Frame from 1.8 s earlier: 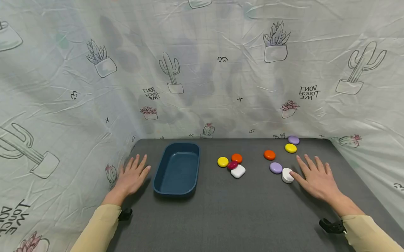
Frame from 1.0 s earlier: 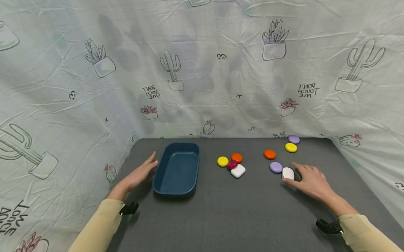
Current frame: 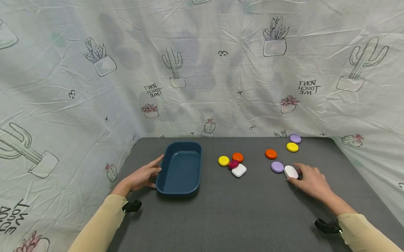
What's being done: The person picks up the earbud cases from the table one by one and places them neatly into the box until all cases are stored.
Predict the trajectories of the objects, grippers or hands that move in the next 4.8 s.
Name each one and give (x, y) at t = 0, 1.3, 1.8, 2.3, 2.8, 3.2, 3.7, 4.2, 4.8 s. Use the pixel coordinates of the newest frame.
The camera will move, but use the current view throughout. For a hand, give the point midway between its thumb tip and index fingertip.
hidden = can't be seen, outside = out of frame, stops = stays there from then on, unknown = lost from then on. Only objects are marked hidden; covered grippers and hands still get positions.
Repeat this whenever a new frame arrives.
white oval earbud case: (291, 172) (292, 168) (278, 154) (235, 148) (206, 153) (195, 162) (191, 168) stops
right hand: (291, 173) (293, 170) (278, 156) (235, 149) (206, 154) (194, 163) (189, 170) (188, 168) (207, 157)

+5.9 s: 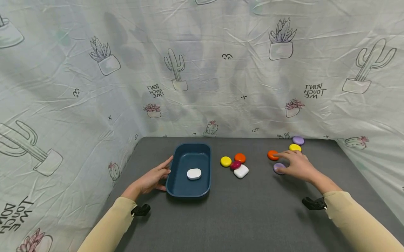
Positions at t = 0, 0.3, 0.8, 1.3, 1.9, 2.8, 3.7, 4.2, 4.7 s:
round purple earbud case: (278, 168) (278, 168) (280, 166) (280, 165) (279, 166) (271, 156) (213, 153) (194, 161) (184, 167)
right hand: (275, 163) (278, 168) (278, 168) (278, 168) (277, 168) (270, 159) (211, 156) (192, 163) (182, 169)

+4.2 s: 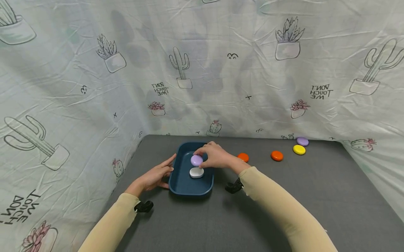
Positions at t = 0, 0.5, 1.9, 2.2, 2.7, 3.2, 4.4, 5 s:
round purple earbud case: (196, 160) (186, 166) (186, 171) stops
right hand: (194, 162) (184, 168) (220, 153) (233, 151) (258, 147) (271, 150) (277, 156) (277, 156)

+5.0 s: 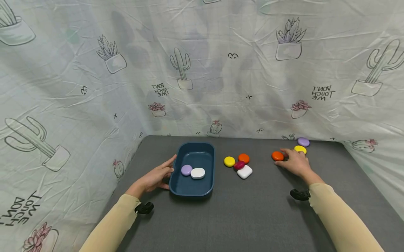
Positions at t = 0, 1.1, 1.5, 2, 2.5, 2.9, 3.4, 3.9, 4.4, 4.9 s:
round orange earbud case: (278, 156) (277, 156) (268, 151) (235, 147) (209, 153) (204, 159) (206, 166) stops
right hand: (278, 157) (276, 156) (266, 151) (232, 149) (206, 155) (201, 161) (204, 158) (215, 153) (234, 149) (270, 149)

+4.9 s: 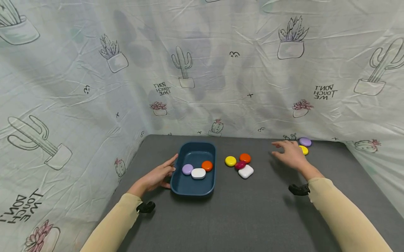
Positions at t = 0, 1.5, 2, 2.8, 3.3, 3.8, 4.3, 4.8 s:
round yellow earbud case: (304, 150) (296, 154) (295, 157) (295, 157) (288, 155) (256, 148) (222, 149) (204, 156)
right hand: (272, 149) (296, 159) (293, 158) (294, 157) (286, 156) (254, 149) (221, 151) (201, 158)

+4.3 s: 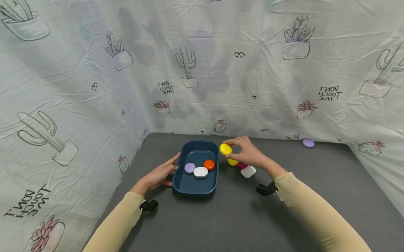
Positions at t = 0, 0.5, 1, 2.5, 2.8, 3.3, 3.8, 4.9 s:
round yellow earbud case: (225, 149) (206, 155) (201, 159) (194, 155) stops
right hand: (224, 150) (204, 157) (198, 160) (229, 148) (241, 148) (277, 149) (293, 151) (301, 148)

